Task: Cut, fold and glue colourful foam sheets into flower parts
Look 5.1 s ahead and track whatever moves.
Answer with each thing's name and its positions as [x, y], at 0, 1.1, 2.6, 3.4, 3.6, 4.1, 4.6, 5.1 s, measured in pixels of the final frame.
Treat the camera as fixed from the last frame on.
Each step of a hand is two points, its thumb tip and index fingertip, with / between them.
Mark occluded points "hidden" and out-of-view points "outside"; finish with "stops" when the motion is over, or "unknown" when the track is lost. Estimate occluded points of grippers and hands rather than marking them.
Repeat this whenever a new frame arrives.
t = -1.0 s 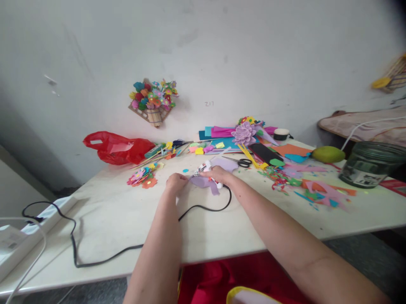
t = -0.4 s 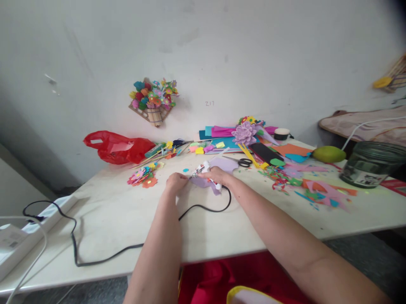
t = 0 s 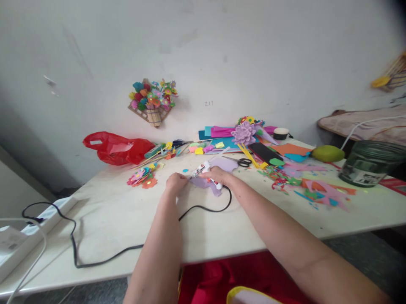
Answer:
white hot glue gun: [207, 171] [216, 168] stops
lilac craft sheet: [205, 183] [205, 183] [205, 183] [205, 183] [205, 183] [205, 183] [205, 183] [216, 184]
left hand: [187, 181]/[187, 181] [187, 177]/[186, 178] [201, 176]/[202, 174] [204, 177]/[206, 174] [204, 177]/[205, 176] [202, 178]/[200, 171] [203, 186]/[196, 172] [200, 192]/[192, 174]
right hand: [200, 176]/[204, 178] [210, 171]/[214, 174] stops

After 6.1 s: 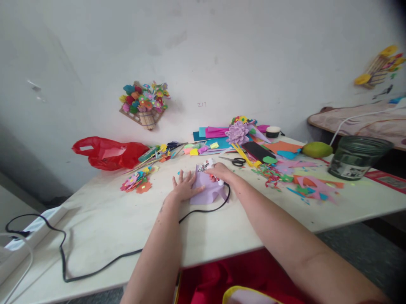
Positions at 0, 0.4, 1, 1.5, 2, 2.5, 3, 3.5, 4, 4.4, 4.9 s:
left hand: [203, 187]/[196, 175] [204, 186]/[197, 175] [200, 180]/[200, 173] [206, 183]/[197, 171] [203, 181]/[196, 171] [204, 179]/[197, 170] [202, 176]/[195, 167] [201, 176]/[195, 166] [194, 176]/[195, 173] [197, 178]/[196, 174] [204, 180]/[198, 174]

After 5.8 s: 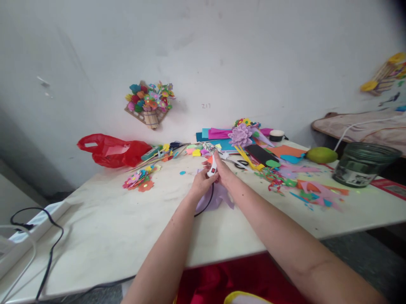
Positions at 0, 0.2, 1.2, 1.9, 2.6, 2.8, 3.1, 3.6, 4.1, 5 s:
white hot glue gun: [212, 161] [209, 161] [167, 169] [175, 170] stops
lilac craft sheet: [213, 196] [213, 196] [209, 192] [208, 191] [206, 198] [205, 202] [204, 202] [205, 201] [204, 201] [211, 199]
left hand: [219, 173]/[216, 174] [213, 168]/[211, 170] [174, 171]/[172, 170] [192, 176]/[191, 172] [196, 180]/[193, 172] [193, 181]/[193, 173] [194, 179]/[191, 172] [195, 179]/[191, 170] [197, 180]/[191, 175] [202, 179]/[199, 173]
right hand: [216, 150]/[206, 157] [212, 152]/[201, 160] [199, 186]/[196, 178] [201, 178]/[199, 172] [200, 166]/[202, 170] [203, 168]/[204, 171] [200, 178]/[197, 176] [197, 179]/[194, 175] [198, 178]/[196, 175] [204, 166]/[204, 163]

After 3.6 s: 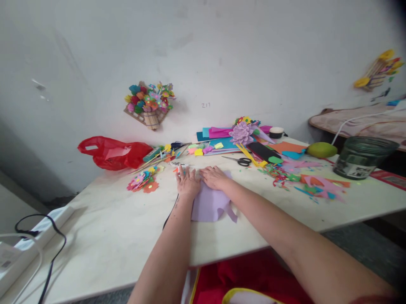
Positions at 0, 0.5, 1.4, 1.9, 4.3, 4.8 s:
lilac craft sheet: [211, 199] [210, 199] [218, 197] [216, 205] [219, 194] [218, 208]
left hand: [200, 178]/[194, 170] [202, 179]/[195, 174] [207, 177]/[204, 172] [211, 177]/[209, 179] [207, 175]/[206, 184] [210, 176]/[202, 183]
right hand: [201, 178]/[198, 174] [202, 177]/[200, 174] [208, 165]/[208, 162] [208, 171]/[210, 172] [215, 161]/[220, 165] [203, 171]/[208, 175]

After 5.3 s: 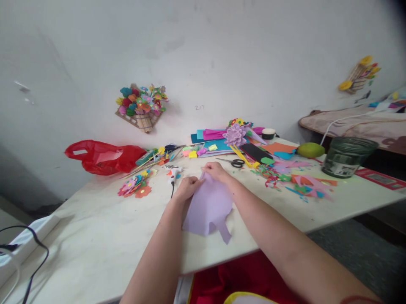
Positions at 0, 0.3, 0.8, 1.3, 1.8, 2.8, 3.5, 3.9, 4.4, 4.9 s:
lilac craft sheet: [209, 205] [210, 196] [215, 184] [213, 189] [205, 179] [191, 164] [198, 158] [199, 160] [195, 162] [190, 161]
right hand: [202, 169]/[206, 173] [212, 161]/[215, 167] [222, 154]/[223, 160] [217, 157]/[220, 163] [217, 156]/[218, 153] [204, 163]/[207, 169] [209, 161]/[210, 165] [209, 163]/[210, 166] [233, 163]/[231, 161] [235, 161]/[233, 162]

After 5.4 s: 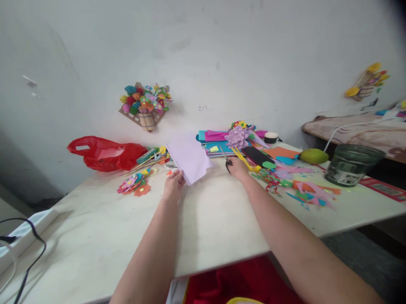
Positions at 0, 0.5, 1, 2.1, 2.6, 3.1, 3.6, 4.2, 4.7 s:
lilac craft sheet: [188, 158] [169, 156] [169, 156] [176, 154] [176, 153] [177, 154] stops
black-handled scissors: [227, 160] [218, 165] [213, 177] [205, 179] stops
left hand: [183, 172]/[181, 170] [175, 170]/[172, 172] [175, 170]/[172, 171] [180, 169]/[177, 171] [180, 169]/[178, 171] [181, 170]/[178, 171] [181, 170]/[178, 171] [181, 169]/[177, 171] [176, 169]/[174, 170]
right hand: [228, 165]/[227, 161] [216, 167]/[218, 170] [212, 181]/[216, 184] [203, 183]/[209, 186] [202, 183]/[208, 186] [203, 183]/[207, 186] [203, 183]/[209, 185] [203, 184]/[207, 186] [205, 185]/[205, 187]

